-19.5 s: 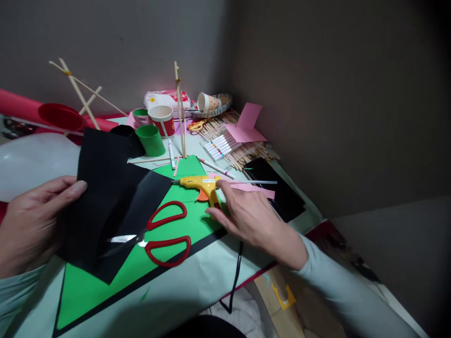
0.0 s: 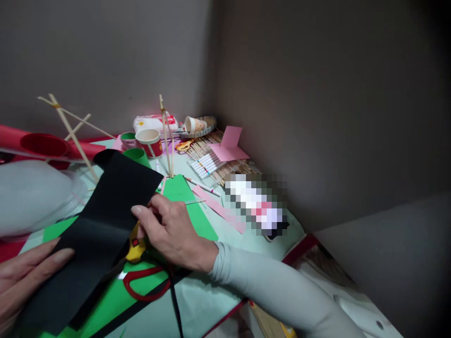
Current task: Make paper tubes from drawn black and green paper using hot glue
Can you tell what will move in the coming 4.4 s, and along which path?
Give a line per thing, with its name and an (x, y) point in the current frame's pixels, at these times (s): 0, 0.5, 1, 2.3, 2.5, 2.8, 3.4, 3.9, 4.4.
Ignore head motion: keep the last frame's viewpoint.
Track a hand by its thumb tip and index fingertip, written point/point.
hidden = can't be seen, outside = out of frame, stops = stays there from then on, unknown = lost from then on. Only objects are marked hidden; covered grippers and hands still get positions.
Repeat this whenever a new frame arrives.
black paper strip: (95, 239) (59, 293) (65, 296) outside outside (71, 329) (67, 319) (46, 334) (64, 325)
right hand: (132, 212)/(151, 227) (111, 277)/(137, 292) (112, 242)/(131, 278) (101, 309)/(65, 303) (100, 317)/(63, 312) (102, 270)/(117, 287) (99, 273)/(89, 262) (109, 268)/(75, 264) (124, 259)/(75, 263)

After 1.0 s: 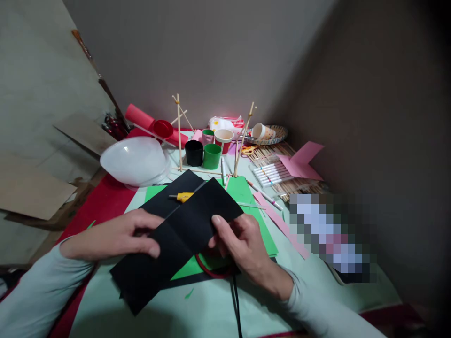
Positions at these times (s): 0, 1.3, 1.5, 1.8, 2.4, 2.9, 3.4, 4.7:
black paper strip: (176, 241) (155, 279) (156, 284) (180, 267) (176, 258) (168, 262) (178, 261) (153, 239)
left hand: (170, 243)/(172, 238) (184, 246)/(184, 251) (186, 254)/(181, 259) (187, 228)/(174, 244) (188, 217)/(195, 209) (184, 221)/(189, 216) (180, 211)/(190, 208) (162, 193)/(163, 190)
right hand: (210, 216)/(217, 250) (196, 263)/(174, 245) (196, 268)/(173, 251) (202, 233)/(210, 252) (197, 235)/(189, 223) (205, 234)/(185, 221) (218, 232)/(188, 220) (191, 154)/(192, 147)

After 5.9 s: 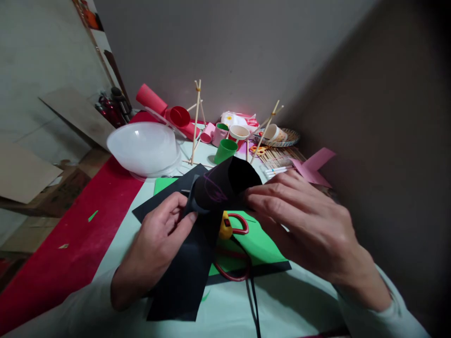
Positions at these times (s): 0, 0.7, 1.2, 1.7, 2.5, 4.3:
black paper strip: (185, 266) (192, 263) (206, 255) (205, 270) (182, 288) (166, 310)
black paper tube with purple drawing: (224, 185) (223, 218) (222, 212) (218, 214) (208, 211) (203, 227)
left hand: (200, 210)/(193, 215) (198, 209)/(191, 192) (198, 205)/(192, 188) (180, 193)/(186, 186) (187, 193)/(205, 192) (190, 196)/(209, 194)
right hand: (254, 210)/(242, 214) (266, 244)/(235, 234) (249, 232)/(232, 234) (247, 236)/(229, 236) (220, 234)/(221, 231) (201, 262)/(208, 250)

